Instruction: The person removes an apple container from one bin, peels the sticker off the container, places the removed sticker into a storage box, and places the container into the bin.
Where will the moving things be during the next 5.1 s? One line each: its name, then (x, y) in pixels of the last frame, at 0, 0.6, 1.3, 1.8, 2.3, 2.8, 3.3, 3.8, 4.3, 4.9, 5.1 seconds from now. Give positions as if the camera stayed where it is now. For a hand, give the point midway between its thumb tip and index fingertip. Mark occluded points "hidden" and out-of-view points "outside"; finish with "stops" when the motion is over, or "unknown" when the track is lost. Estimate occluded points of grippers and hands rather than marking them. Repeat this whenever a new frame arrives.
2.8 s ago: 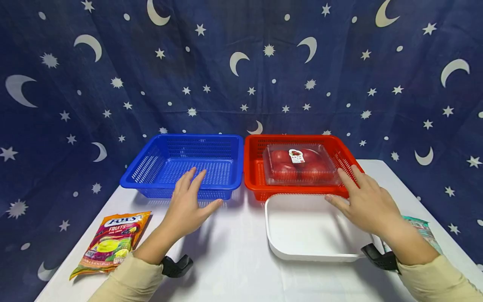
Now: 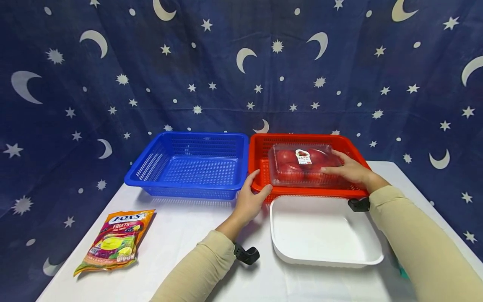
clear plastic container of red apples: (306, 164) (300, 163) (297, 161) (296, 161) (297, 163) (297, 162) (299, 161) (308, 152) (313, 148) (307, 152) (301, 155)
white sticker with fruit picture: (303, 157) (294, 154) (289, 154) (287, 154) (288, 156) (289, 156) (292, 154) (304, 142) (310, 135) (303, 138) (295, 141)
left hand: (267, 177) (267, 177) (267, 177) (267, 177) (268, 177) (268, 177) (267, 177) (267, 178) (264, 187) (255, 174) (253, 167)
right hand: (330, 160) (327, 152) (329, 149) (325, 149) (325, 152) (326, 151) (332, 150) (347, 143) (356, 140) (352, 143) (344, 145)

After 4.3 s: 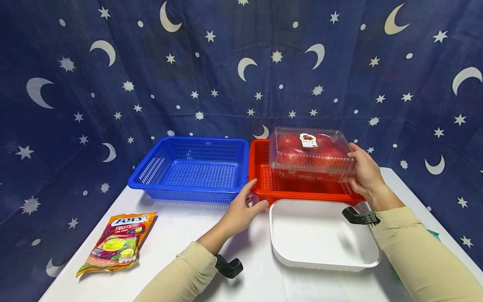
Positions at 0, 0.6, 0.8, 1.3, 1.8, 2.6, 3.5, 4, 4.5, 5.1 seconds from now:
clear plastic container of red apples: (311, 153) (305, 156) (299, 159) (273, 167) (253, 175) (221, 194) (199, 227) (197, 236) stops
white sticker with fruit picture: (308, 140) (300, 142) (293, 145) (269, 154) (250, 163) (218, 180) (197, 212) (196, 222) stops
left hand: (263, 190) (255, 177) (253, 170) (238, 170) (215, 179) (179, 195) (153, 223) (155, 233) (157, 237) (159, 234)
right hand: (353, 146) (348, 148) (340, 149) (317, 156) (299, 169) (268, 196) (244, 232) (240, 240) (237, 241) (236, 240)

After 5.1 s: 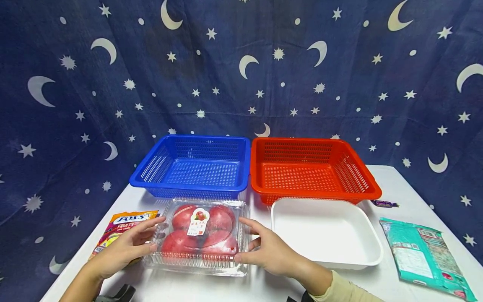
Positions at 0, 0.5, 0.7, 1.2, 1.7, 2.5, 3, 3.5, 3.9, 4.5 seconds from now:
left hand: (161, 232) (162, 232) (161, 231) (167, 222) (171, 223) stops
right hand: (238, 238) (237, 236) (238, 236) (236, 230) (214, 227) (200, 228) (200, 226) (202, 224) (200, 225) (200, 231)

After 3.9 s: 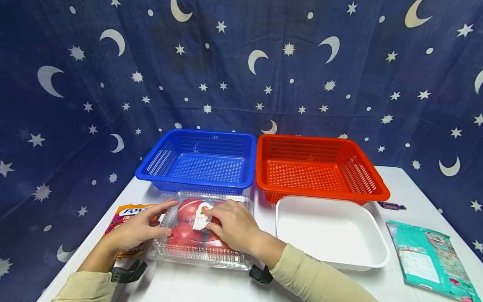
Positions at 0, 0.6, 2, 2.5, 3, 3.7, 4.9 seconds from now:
white sticker with fruit picture: (202, 216) (201, 215) (208, 209) (233, 191) (282, 191) (305, 205) (303, 232)
right hand: (205, 221) (204, 226) (216, 211) (243, 207) (292, 208) (313, 220) (312, 234)

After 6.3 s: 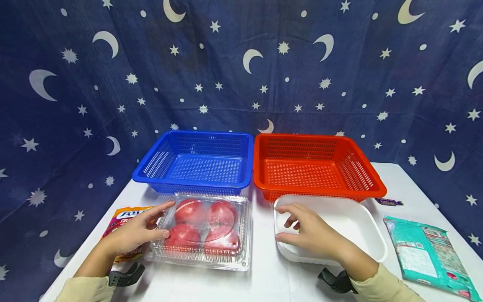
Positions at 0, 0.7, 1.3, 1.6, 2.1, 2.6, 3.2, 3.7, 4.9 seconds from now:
clear plastic container of red apples: (202, 230) (202, 230) (202, 230) (202, 230) (202, 230) (200, 231) (197, 230) (199, 232) (205, 193)
left hand: (172, 218) (171, 219) (160, 209) (152, 194) (147, 177) (149, 172) stops
right hand: (277, 226) (248, 230) (238, 228) (236, 224) (236, 222) (234, 221) (234, 219) (239, 216) (261, 184)

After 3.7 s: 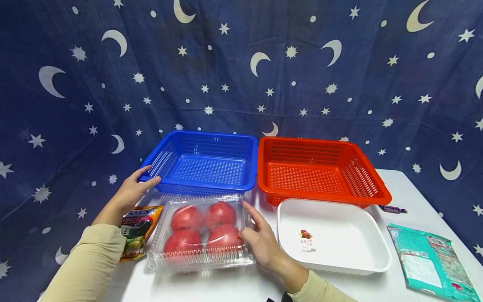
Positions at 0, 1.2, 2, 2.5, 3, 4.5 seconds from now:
clear plastic container of red apples: (202, 233) (210, 195) (220, 155) (215, 153) (207, 156) (203, 166)
right hand: (243, 218) (267, 187) (266, 149) (255, 142) (240, 143) (228, 159)

